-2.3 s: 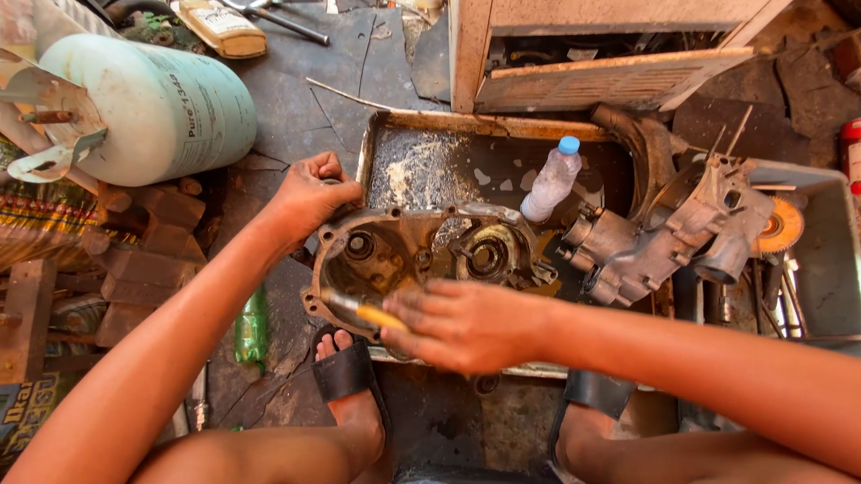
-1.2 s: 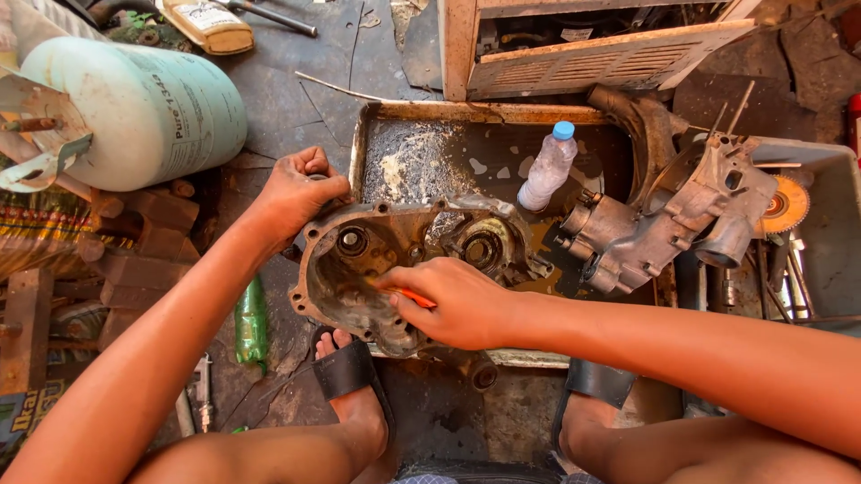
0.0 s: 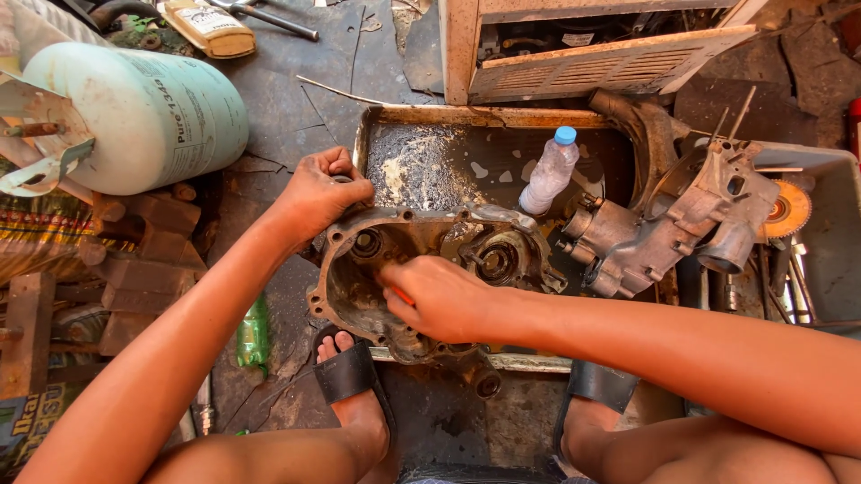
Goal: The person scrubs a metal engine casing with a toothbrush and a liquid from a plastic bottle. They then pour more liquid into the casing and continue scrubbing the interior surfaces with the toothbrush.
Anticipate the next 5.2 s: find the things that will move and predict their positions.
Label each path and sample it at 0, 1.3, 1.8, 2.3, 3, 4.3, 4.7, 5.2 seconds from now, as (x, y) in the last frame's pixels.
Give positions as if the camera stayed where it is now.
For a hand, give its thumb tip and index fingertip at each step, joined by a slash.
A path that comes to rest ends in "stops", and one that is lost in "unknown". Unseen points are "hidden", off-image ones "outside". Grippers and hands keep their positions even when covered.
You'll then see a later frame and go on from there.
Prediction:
open metal engine casing: (430, 273) (429, 265) (431, 269) (431, 274) (435, 285) (446, 281) stops
yellow and orange handled brush: (393, 288) (393, 277) (403, 283) (412, 282) (407, 300) (416, 286) hidden hidden
left hand: (375, 189)/(335, 179) (377, 186)/(332, 178) (376, 187)/(332, 181) (379, 189)/(332, 183) (386, 196)/(346, 185) (406, 194)/(364, 177) (404, 199)/(357, 185) (395, 192)/(354, 183)
right hand: (388, 295)/(385, 285) (415, 303)/(409, 294) (415, 280)/(406, 274) (415, 285)/(413, 283) (412, 302)/(417, 308) (417, 293)/(435, 293) (420, 286)/(424, 290) (421, 279)/(417, 278)

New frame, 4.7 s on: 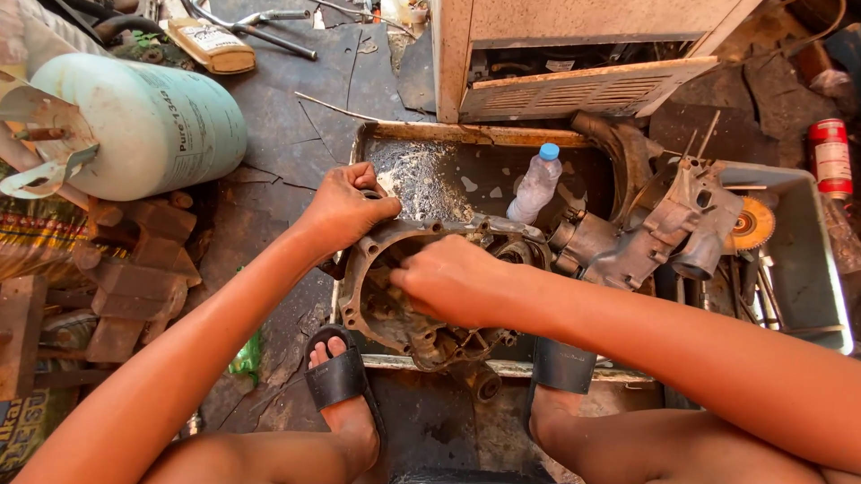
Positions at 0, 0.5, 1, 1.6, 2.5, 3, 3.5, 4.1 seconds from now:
left hand: (402, 208)/(358, 195) (393, 202)/(355, 193) (386, 205)/(348, 196) stops
right hand: (417, 287)/(420, 292) (417, 282)/(414, 281) (420, 292)/(406, 288) (417, 298)/(411, 299) (399, 293)/(390, 290) (400, 294)/(388, 289) (399, 305)/(383, 299) (430, 316)/(422, 312)

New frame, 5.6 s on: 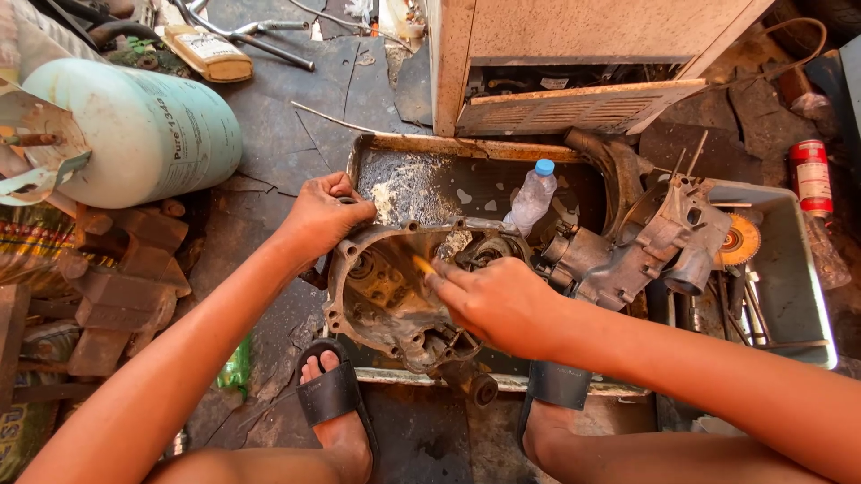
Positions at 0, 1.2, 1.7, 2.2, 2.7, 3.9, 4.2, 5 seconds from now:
yellow and orange handled brush: (426, 268) (466, 302) (454, 308) (457, 305) (426, 303) (440, 302) (420, 317) (404, 298)
left hand: (378, 210)/(334, 202) (375, 210)/(332, 203) (376, 209)/(333, 203) (376, 211)/(332, 203) (376, 210)/(334, 203) (393, 213)/(356, 205) (394, 211)/(357, 203) (385, 213)/(346, 205)
right hand: (447, 294)/(430, 280) (469, 306)/(463, 308) (477, 328)/(476, 329) (480, 325)/(484, 324) (453, 325)/(453, 326) (438, 304)/(435, 309) (419, 317)/(415, 318) (403, 296)/(400, 298)

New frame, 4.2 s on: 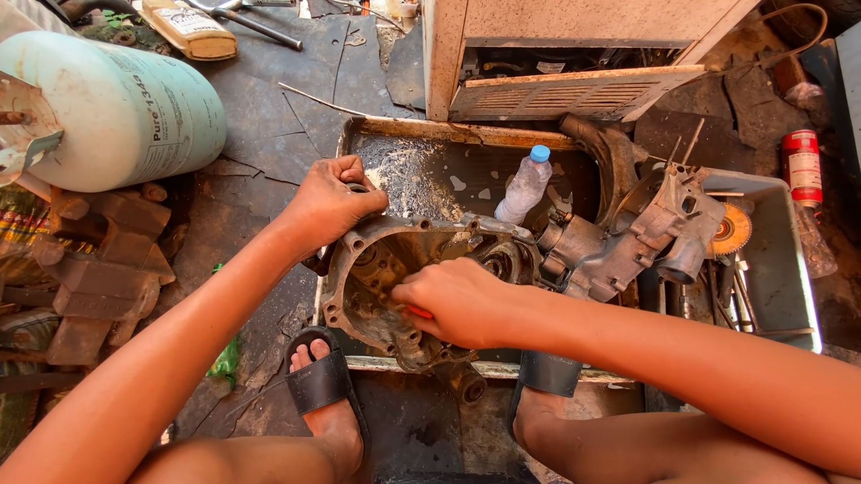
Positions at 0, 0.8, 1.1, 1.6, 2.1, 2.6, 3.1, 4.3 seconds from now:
yellow and orange handled brush: (412, 308) (395, 289) (395, 288) (396, 286) (394, 292) (392, 292) (395, 287) hidden
left hand: (385, 199)/(347, 190) (376, 201)/(336, 192) (378, 201)/(341, 192) (377, 201)/(338, 193) (374, 200)/(334, 190) stops
right hand: (411, 309)/(407, 309) (394, 287)/(391, 289) (394, 281)/(391, 282) (397, 288)/(394, 290) (401, 299)/(410, 292) (394, 294)/(398, 300) (392, 290)/(393, 291) (384, 296)/(379, 298)

